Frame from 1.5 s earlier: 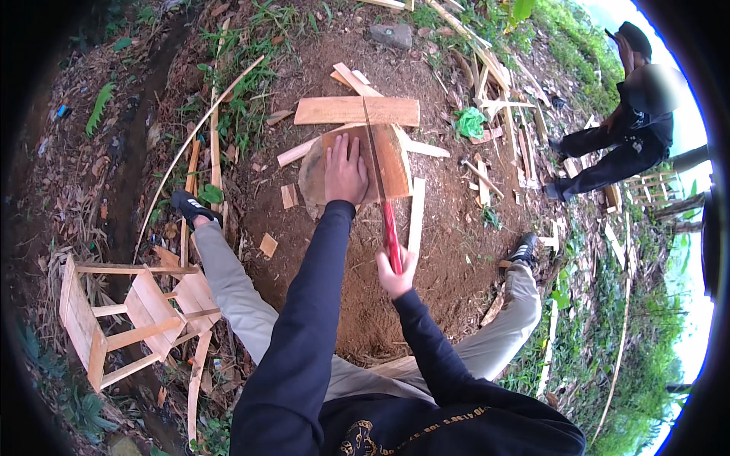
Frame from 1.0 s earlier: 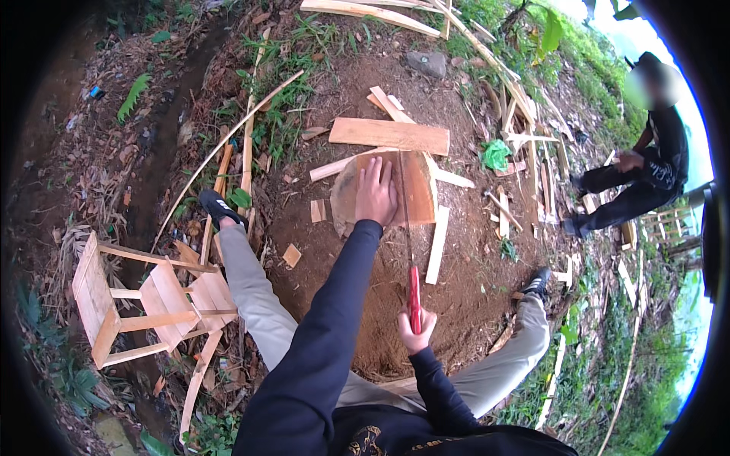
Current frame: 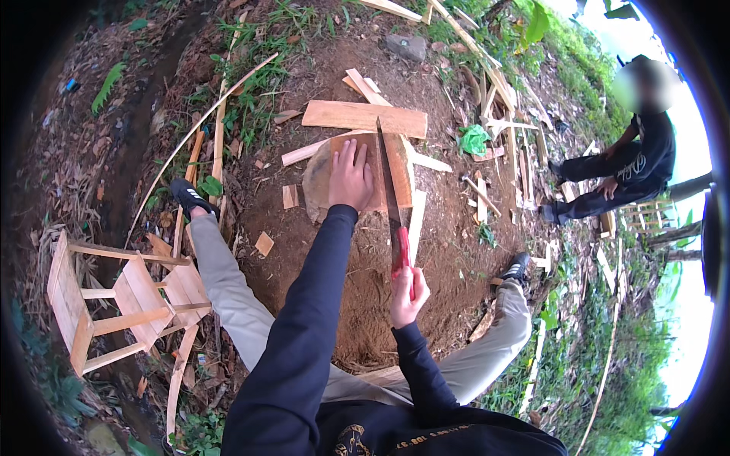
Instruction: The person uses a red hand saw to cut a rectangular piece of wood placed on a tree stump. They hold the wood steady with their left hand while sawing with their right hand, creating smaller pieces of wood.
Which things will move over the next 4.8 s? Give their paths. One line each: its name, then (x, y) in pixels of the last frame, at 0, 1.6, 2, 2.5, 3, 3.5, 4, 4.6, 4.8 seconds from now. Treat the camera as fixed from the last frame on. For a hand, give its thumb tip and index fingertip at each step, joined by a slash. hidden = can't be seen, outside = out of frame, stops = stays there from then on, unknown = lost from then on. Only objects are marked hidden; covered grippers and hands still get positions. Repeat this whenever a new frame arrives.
red-handled hand saw: (396, 214) (390, 206) (394, 195) (389, 210) (393, 231) (393, 243) (392, 230) (389, 227) (391, 250)
right hand: (406, 268)/(399, 275) (395, 254)/(393, 268) (398, 247)/(393, 256) (396, 260)/(391, 265) (398, 284)/(394, 287) (394, 297)/(393, 307) (395, 281)/(395, 295) (394, 280)/(394, 295) (392, 304)/(391, 314)

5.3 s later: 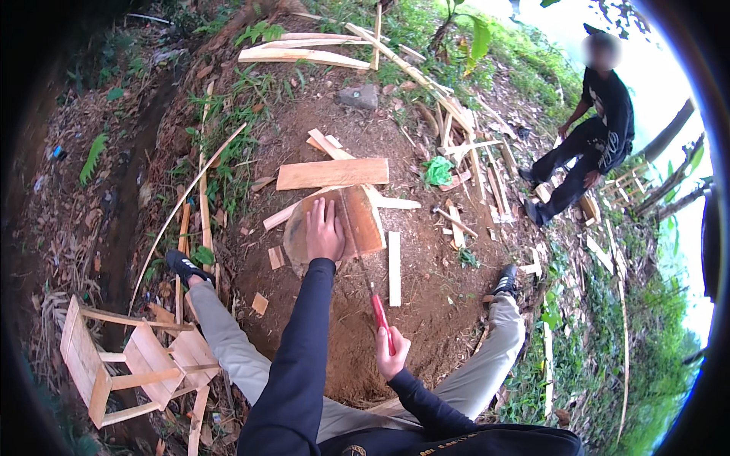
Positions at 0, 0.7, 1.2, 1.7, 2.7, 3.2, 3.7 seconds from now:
red-handled hand saw: (370, 280) (362, 238) (361, 246) (366, 266) (384, 325) (477, 266) (443, 260)
left hand: (337, 218)/(331, 200) (343, 218)/(336, 200) (339, 220)/(332, 202) (338, 218)/(331, 201) (342, 217)/(337, 200) (303, 233)/(317, 236) (321, 234)/(292, 240)
right hand: (381, 328)/(381, 340) (375, 283)/(374, 296) (375, 290)/(374, 303) (379, 309)/(376, 317) (394, 373)/(396, 377) (470, 298)/(475, 305) (445, 282)/(449, 289)

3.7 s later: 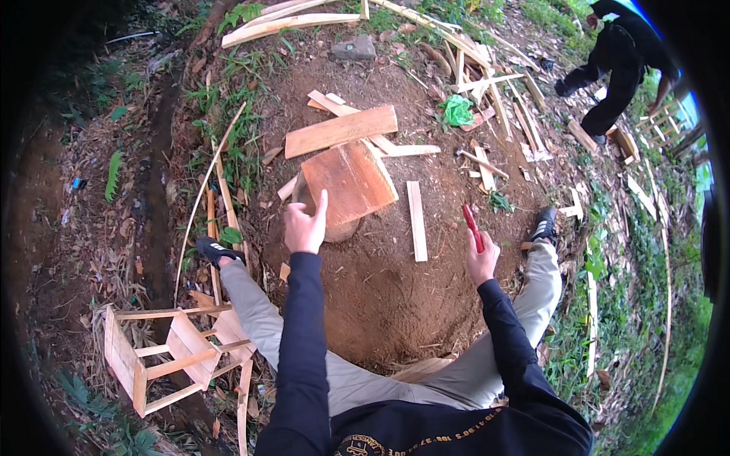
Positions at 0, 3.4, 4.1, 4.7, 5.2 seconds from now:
red-handled hand saw: (465, 207) (490, 209) (486, 209) (480, 212) (488, 208)
right hand: (470, 232)/(475, 239) (501, 224)/(496, 235) (485, 232)/(489, 241) (479, 234)/(485, 244) (483, 229)/(485, 234)

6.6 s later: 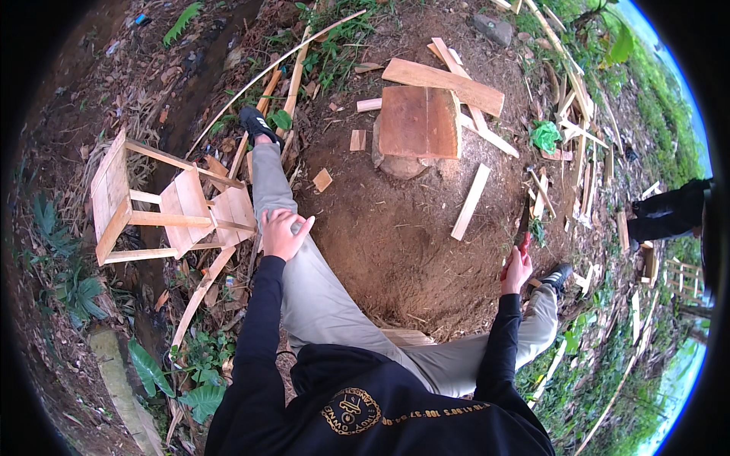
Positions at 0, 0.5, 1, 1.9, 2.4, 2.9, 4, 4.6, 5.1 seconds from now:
red-handled hand saw: (525, 231) (526, 231) (523, 230) (550, 244) (553, 80) (467, 45) (444, 142) (439, 147) (446, 130)
left hand: (312, 222)/(300, 225) (312, 222)/(300, 226) (305, 216)/(296, 214) (287, 195)/(283, 196) (270, 180)/(277, 184) (294, 183)/(304, 193) (413, 125)/(397, 104) (414, 130)/(404, 107) (413, 129)/(406, 113)
right hand: (517, 245)/(516, 254) (517, 245)/(517, 254) (514, 245)/(515, 253) (543, 267)/(544, 272) (553, 93)/(583, 97) (485, 49)/(520, 57) (444, 189)/(444, 199) (437, 196)/(439, 211) (465, 182)/(464, 202)

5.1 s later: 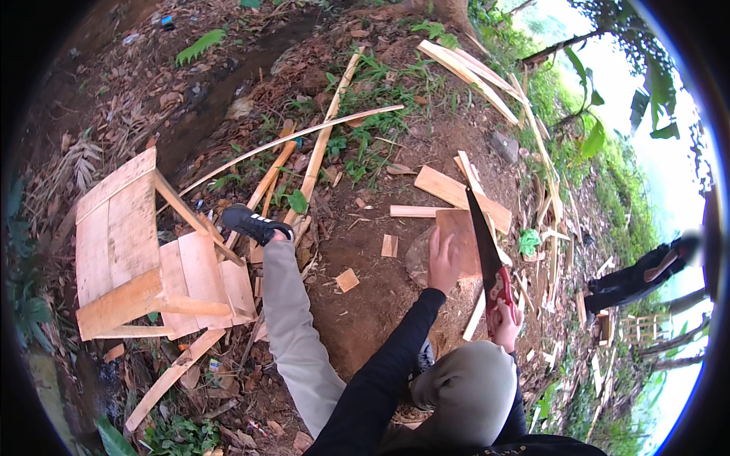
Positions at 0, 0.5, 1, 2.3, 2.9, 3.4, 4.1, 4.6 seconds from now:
red-handled hand saw: (493, 258) (485, 268) (480, 274) (488, 290) (480, 279) (482, 297) (482, 297) (480, 268)
right hand: (503, 301)/(501, 317) (485, 308)/(481, 318) (475, 318)/(478, 327) (493, 332)/(483, 344) (481, 328)/(475, 339) (486, 335)/(475, 344) (487, 333)/(476, 340) (483, 315)/(476, 322)

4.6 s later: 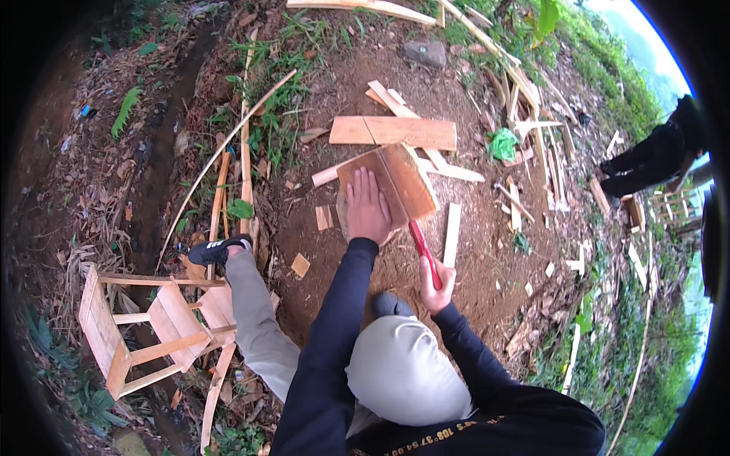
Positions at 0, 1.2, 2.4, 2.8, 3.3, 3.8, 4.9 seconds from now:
red-handled hand saw: (406, 212) (425, 252) (412, 209) (410, 206) (418, 246) (408, 211) (411, 208)
right hand: (426, 268)/(424, 276) (437, 291)/(431, 299) (436, 264)/(432, 280) (435, 256)/(429, 272) (431, 289)/(426, 290) (424, 270)/(422, 278) (430, 263)/(426, 274)

